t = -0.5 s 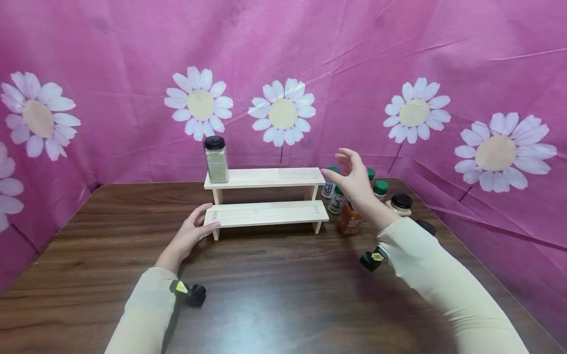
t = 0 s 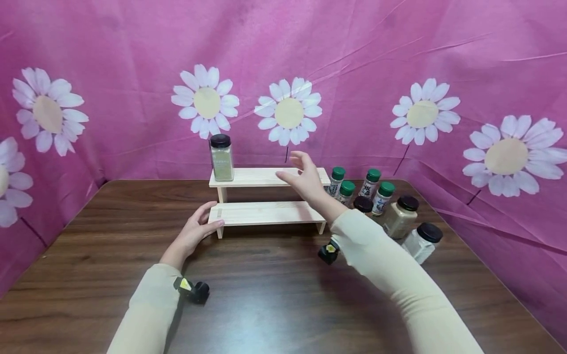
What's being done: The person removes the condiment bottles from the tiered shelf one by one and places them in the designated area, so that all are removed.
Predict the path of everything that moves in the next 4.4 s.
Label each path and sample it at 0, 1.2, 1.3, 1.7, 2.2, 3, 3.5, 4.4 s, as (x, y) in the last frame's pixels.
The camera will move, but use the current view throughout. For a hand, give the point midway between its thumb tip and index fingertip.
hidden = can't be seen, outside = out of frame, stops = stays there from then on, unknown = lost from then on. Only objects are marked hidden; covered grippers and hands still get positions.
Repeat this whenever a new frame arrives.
square jar of pale green spice with black lid: (221, 158) (221, 158) (221, 158) (221, 158) (221, 158) (224, 162) (236, 163) (266, 187)
right hand: (289, 162) (237, 157) (236, 156) (228, 151) (226, 152) (227, 156) (241, 157) (274, 181)

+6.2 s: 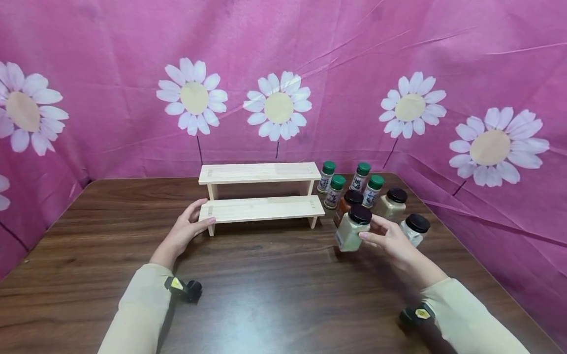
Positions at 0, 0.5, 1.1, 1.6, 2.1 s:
square jar of pale green spice with black lid: (353, 228) (362, 232) (365, 235) stops
right hand: (367, 227) (377, 231) (379, 235) stops

